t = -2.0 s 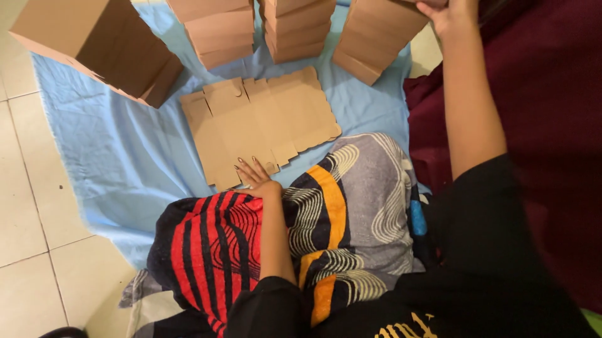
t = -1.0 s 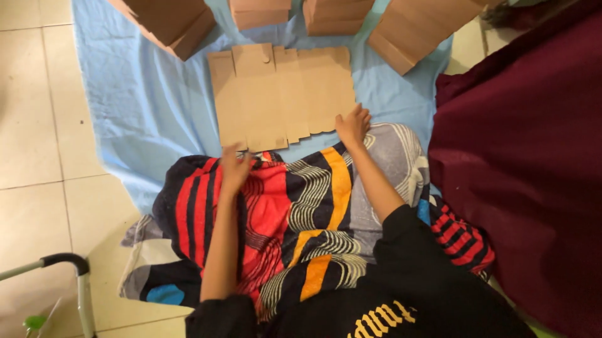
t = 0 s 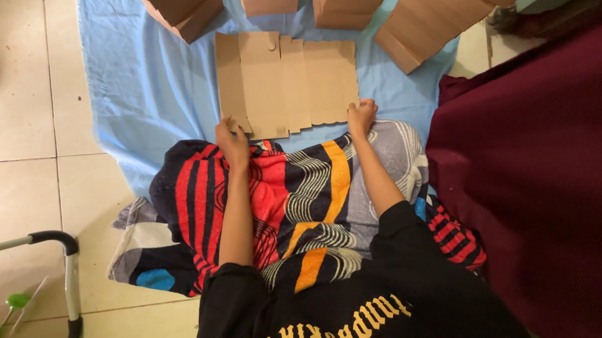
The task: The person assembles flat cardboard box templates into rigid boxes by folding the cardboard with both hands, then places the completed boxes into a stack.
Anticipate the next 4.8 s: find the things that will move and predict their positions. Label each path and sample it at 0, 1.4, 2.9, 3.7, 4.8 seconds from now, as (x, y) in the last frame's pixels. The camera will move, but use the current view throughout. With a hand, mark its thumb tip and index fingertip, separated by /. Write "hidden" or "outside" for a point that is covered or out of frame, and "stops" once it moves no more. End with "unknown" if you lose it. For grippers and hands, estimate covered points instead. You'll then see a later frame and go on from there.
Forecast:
brown cardboard box template: (287, 85) (283, 85) (321, 151) (274, 90) (272, 82)
left hand: (239, 129)/(230, 115) (241, 130)/(221, 120) (259, 125)/(262, 124) (286, 137)/(288, 149) (283, 127)/(294, 143)
right hand: (352, 105)/(360, 101) (342, 106)/(352, 93) (400, 95)/(401, 101) (321, 88)/(310, 72) (328, 123)/(331, 120)

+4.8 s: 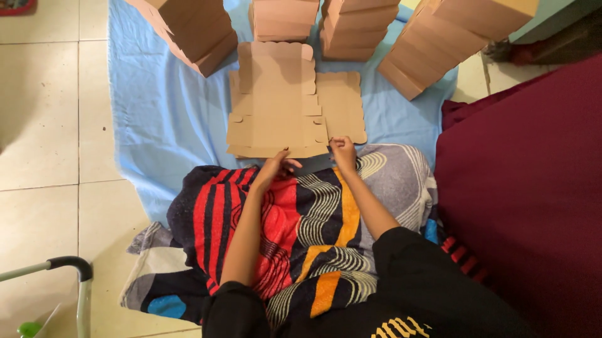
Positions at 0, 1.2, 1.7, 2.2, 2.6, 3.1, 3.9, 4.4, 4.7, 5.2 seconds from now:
left hand: (288, 146)/(299, 161) (297, 153)/(296, 156) (296, 153)/(296, 152) (297, 156)/(302, 148) (298, 157)/(302, 149) (299, 157)/(304, 148) (295, 155)/(299, 145) stops
right hand: (331, 141)/(333, 139) (322, 140)/(320, 139) (317, 145)/(315, 145) (309, 148)/(308, 147) (309, 150)/(308, 146) (311, 150)/(309, 146) (309, 152)/(306, 146) stops

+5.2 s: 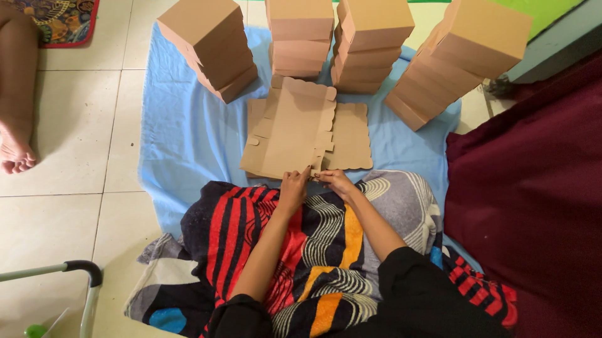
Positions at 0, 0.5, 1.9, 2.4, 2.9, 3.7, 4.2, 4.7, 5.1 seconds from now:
brown cardboard box template: (293, 129) (292, 129) (288, 129) (284, 130) (302, 133) (315, 135) stops
left hand: (305, 179)/(311, 166) (303, 182)/(311, 168) (303, 178)/(308, 172) (314, 179)/(309, 174) (272, 166)/(268, 160) (293, 185)/(290, 181) (297, 188)/(292, 180) (302, 185)/(300, 183) (302, 184)/(301, 181)
right hand: (318, 178)/(316, 173) (318, 175)/(319, 174) (315, 176)/(315, 173) (312, 176)/(310, 178) (339, 164)/(340, 165) (301, 193)/(303, 186) (312, 174)/(314, 176) (309, 178)/(316, 182) (314, 179)/(314, 181)

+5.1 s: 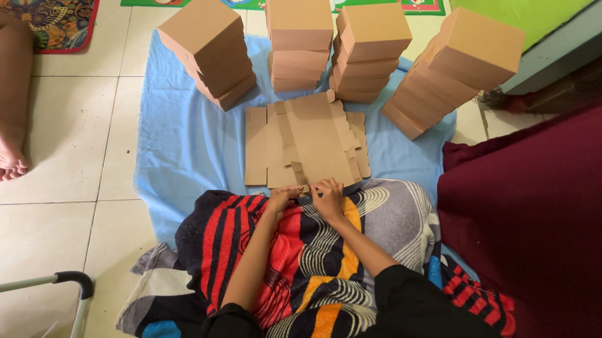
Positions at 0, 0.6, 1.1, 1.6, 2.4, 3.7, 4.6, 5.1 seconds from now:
brown cardboard box template: (316, 143) (315, 142) (315, 143) (314, 144) (312, 146) (308, 149) (299, 157) (303, 154)
left hand: (299, 192)/(298, 188) (299, 190)/(299, 187) (299, 191)/(299, 187) (301, 192)/(300, 188) (305, 192)/(303, 189) (283, 185)/(278, 175) (336, 144)/(329, 139) (322, 157)/(324, 150)
right hand: (310, 186)/(311, 189) (307, 186)/(308, 187) (307, 187)/(309, 186) (309, 186)/(309, 186) (312, 191)/(307, 178) (329, 184)/(335, 158) (320, 180)/(326, 167) (332, 174)/(330, 173)

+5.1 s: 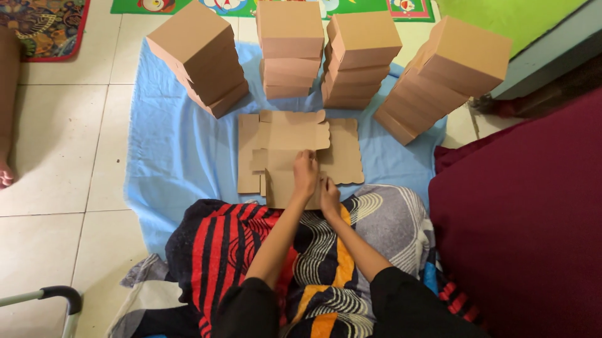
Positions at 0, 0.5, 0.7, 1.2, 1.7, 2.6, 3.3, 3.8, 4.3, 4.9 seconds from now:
brown cardboard box template: (293, 159) (290, 163) (291, 164) (290, 166) (289, 166) (289, 167) (290, 167) (292, 166) (306, 164) (301, 165)
left hand: (313, 162)/(314, 155) (313, 182)/(313, 181) (316, 184)/(314, 184) (314, 189)/(313, 185) (312, 188)/(314, 184) (312, 192)/(314, 182) (311, 192)/(316, 181) (312, 189)/(313, 192) (262, 178)/(265, 179) (280, 187)/(277, 181)
right hand: (323, 179)/(322, 177) (322, 179)/(322, 183) (321, 180)/(321, 183) (322, 179)/(320, 181) (320, 181)/(320, 182) (318, 182)/(319, 183) (320, 182)/(322, 180) (315, 181)/(321, 182) (330, 176)/(338, 182) (324, 180)/(320, 176)

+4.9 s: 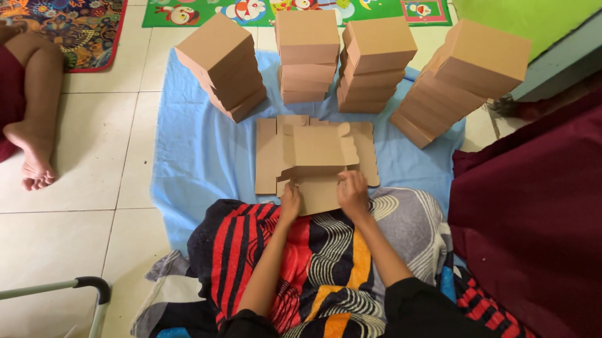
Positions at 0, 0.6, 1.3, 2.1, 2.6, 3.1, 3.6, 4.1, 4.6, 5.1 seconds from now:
brown cardboard box template: (318, 167) (341, 169) (343, 170) (320, 164) (328, 170) stops
left hand: (296, 189)/(293, 183) (308, 191)/(307, 179) (311, 194)/(312, 176) (295, 184)/(293, 188) (300, 187)/(299, 186) (297, 187)/(296, 185) (299, 188)/(298, 186) (299, 188)/(298, 185) (302, 188)/(301, 186) (305, 187)/(299, 186)
right hand: (340, 181)/(337, 177) (305, 182)/(303, 168) (332, 171)/(333, 169) (310, 184)/(308, 182) (313, 187)/(309, 182) (312, 188)/(306, 183) (310, 189)/(308, 184) (306, 191)/(308, 185) (308, 192)/(309, 187) (306, 192)/(312, 183)

